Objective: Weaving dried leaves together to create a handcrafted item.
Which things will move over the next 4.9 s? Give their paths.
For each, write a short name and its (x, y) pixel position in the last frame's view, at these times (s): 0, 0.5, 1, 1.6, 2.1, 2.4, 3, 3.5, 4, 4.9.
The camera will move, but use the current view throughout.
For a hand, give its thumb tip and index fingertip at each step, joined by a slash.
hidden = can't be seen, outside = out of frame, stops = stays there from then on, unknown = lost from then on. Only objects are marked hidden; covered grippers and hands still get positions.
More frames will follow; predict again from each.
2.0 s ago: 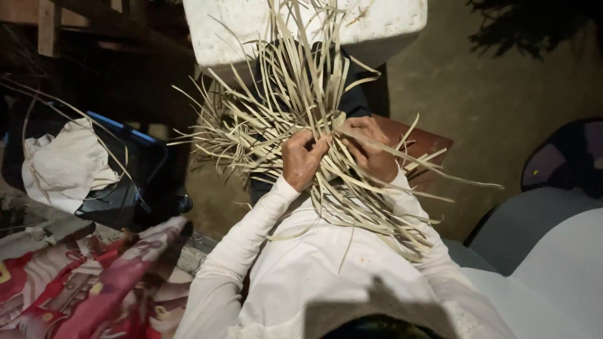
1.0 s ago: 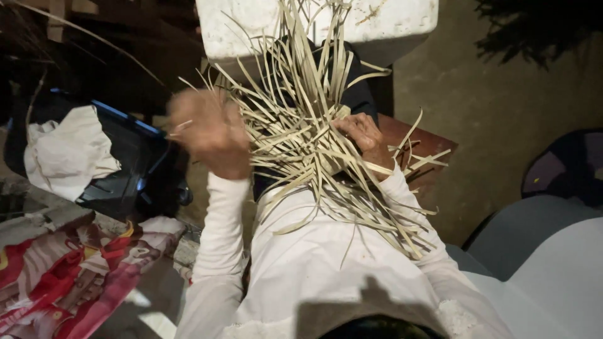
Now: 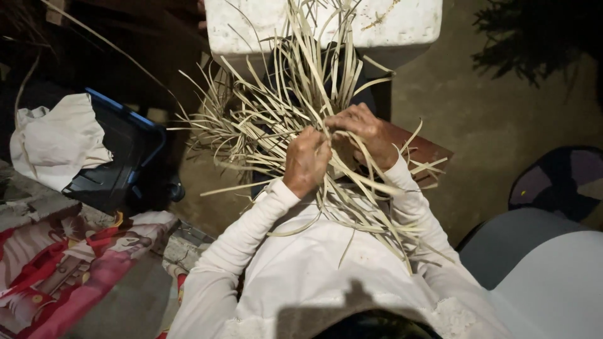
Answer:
partly woven dried-leaf piece: (326, 135) (330, 136) (334, 135) (335, 128) (336, 131) (335, 130) (337, 131) (340, 132) (339, 131) (340, 135)
left hand: (326, 143)/(327, 146) (330, 143)/(333, 141) (339, 146)/(339, 144) (334, 137)/(337, 141) (334, 135)/(335, 137) (334, 139)/(336, 136) (334, 138)/(337, 143) (346, 139)/(343, 138) (345, 135)/(344, 137) (347, 141)/(334, 153)
right hand: (337, 138)/(330, 126) (347, 143)/(347, 142) (342, 146)/(340, 133) (339, 138)/(337, 123) (341, 141)/(346, 133) (340, 135)/(344, 125) (349, 158)/(349, 125) (355, 142)/(352, 128) (345, 131)/(348, 127) (360, 151)/(351, 145)

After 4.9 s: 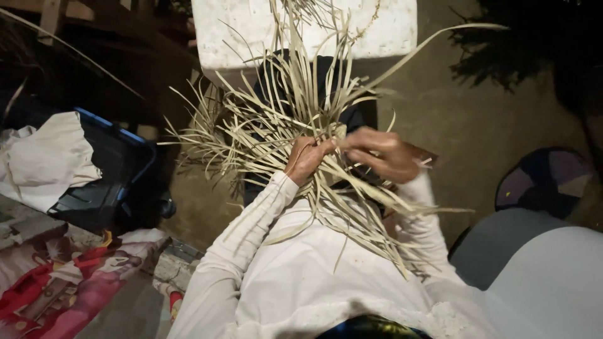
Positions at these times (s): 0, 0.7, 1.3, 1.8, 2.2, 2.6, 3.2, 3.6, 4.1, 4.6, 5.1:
partly woven dried-leaf piece: (330, 141) (332, 137) (338, 132) (337, 135) (336, 136) (330, 144) (328, 139) (322, 138) (327, 139) stops
left hand: (337, 146)/(325, 158) (336, 145)/(339, 137) (342, 143)/(328, 119) (337, 135)/(329, 130) (340, 133)/(330, 131) (319, 155)/(309, 155) (317, 146)/(318, 144) (319, 147)/(319, 148) (321, 149)/(324, 149) (321, 150)/(310, 148) (324, 143)/(326, 147)
right hand: (350, 156)/(341, 150) (339, 141)/(339, 142) (351, 145)/(356, 146) (356, 139)/(355, 123) (340, 146)/(337, 136) (339, 155)/(333, 143) (349, 151)/(349, 135) (328, 151)/(326, 139) (329, 143)/(327, 141) (335, 144)/(332, 145) (340, 161)/(334, 149)

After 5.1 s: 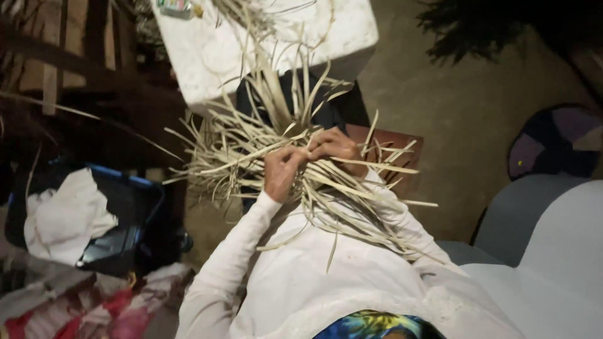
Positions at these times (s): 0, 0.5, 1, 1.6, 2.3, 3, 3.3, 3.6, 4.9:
left hand: (303, 153)/(305, 156) (302, 155)/(305, 152) (298, 148)/(300, 149) (308, 149)/(307, 154) (301, 147)/(303, 146) (311, 148)/(307, 156) (307, 149)/(304, 153) (312, 146)/(309, 156) (298, 142)/(294, 152)
right hand: (316, 166)/(311, 156) (301, 145)/(305, 140) (309, 151)/(307, 143) (308, 139)/(307, 138) (306, 140)/(308, 136) (308, 135)/(308, 138) (310, 140)/(313, 138) (313, 144)/(316, 145) (387, 179)/(394, 176)

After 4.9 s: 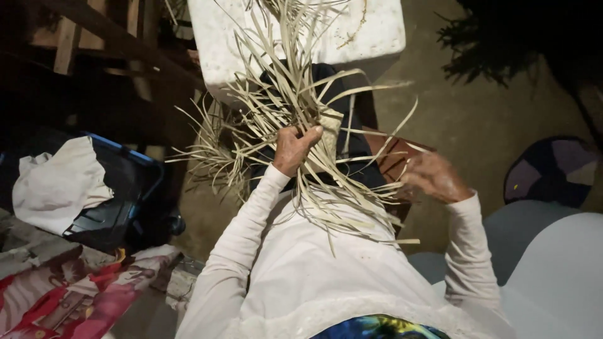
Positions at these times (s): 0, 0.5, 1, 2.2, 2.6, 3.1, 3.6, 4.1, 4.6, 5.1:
partly woven dried-leaf piece: (318, 132) (315, 131) (318, 131) (312, 132) (307, 138) (302, 136) (308, 139) (312, 138) (312, 136) (317, 136)
left hand: (321, 130)/(315, 140) (321, 135)/(317, 130) (322, 126)/(315, 132) (301, 149)/(294, 159) (305, 149)/(303, 155) (307, 145)/(309, 150) (306, 145)/(302, 143) (314, 146)/(312, 150) (314, 146)/(314, 146) (310, 142)/(314, 147)
right hand: (403, 179)/(410, 178) (324, 138)/(321, 128) (393, 144)/(395, 128) (327, 144)/(327, 120) (312, 155)/(311, 137) (303, 141)/(298, 133) (310, 138)/(310, 138) (314, 139)/(318, 144) (309, 132)/(316, 130) (324, 152)/(326, 147)

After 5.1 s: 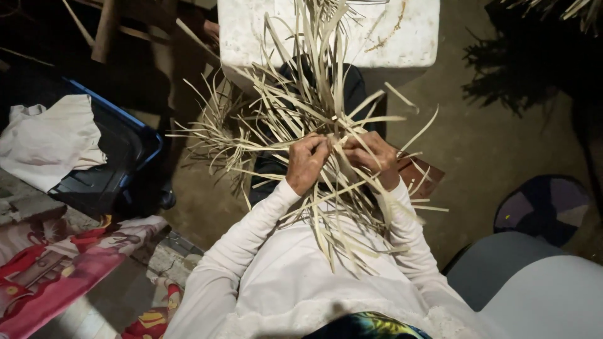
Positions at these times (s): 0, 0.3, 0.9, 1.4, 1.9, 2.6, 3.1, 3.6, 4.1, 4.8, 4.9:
partly woven dried-leaf piece: (336, 141) (339, 142) (339, 143) (339, 143) (336, 142) (334, 138) (336, 135) (338, 136) (330, 127) (333, 127) (326, 131)
left hand: (328, 146)/(331, 151) (336, 147)/(332, 157) (330, 142)/(333, 150) (334, 150)/(338, 145) (332, 144)/(335, 145) (336, 145)/(332, 143) (334, 137)/(331, 129) (332, 144)/(331, 145) (314, 145)/(297, 129) (276, 166)/(273, 165) (293, 159)/(288, 159)
right hand: (343, 160)/(344, 155) (346, 145)/(348, 139) (344, 157)/(348, 153) (342, 133)/(350, 134) (355, 184)/(349, 172) (342, 147)/(339, 136) (354, 137)/(359, 140) (313, 186)/(321, 175) (348, 146)/(338, 135) (344, 145)/(340, 140) (340, 148)/(336, 143)

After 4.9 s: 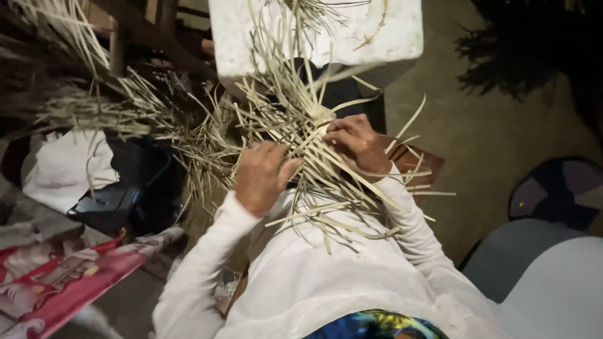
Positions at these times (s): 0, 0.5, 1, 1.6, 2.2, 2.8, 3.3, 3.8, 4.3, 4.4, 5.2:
partly woven dried-leaf piece: (316, 130) (315, 133) (315, 133) (318, 134) (319, 135) (320, 135) (320, 135) (327, 138) stops
left hand: (289, 161)/(284, 162) (306, 146)/(292, 157) (308, 145)/(301, 139) (312, 150)/(305, 155) (308, 154)/(312, 152) (310, 156)/(309, 158) (311, 153)/(311, 154) (326, 153)/(325, 151) (329, 162)/(325, 152) (325, 158)/(323, 156) (327, 151)/(326, 157)
right hand: (331, 145)/(327, 141) (326, 148)/(324, 141) (327, 147)/(325, 141) (322, 152)/(321, 141) (314, 152)/(320, 148) (320, 151)/(322, 150) (315, 156)/(319, 151) (329, 168)/(330, 163) (325, 140)/(333, 138) (326, 139)/(335, 137) (325, 143)/(334, 142)

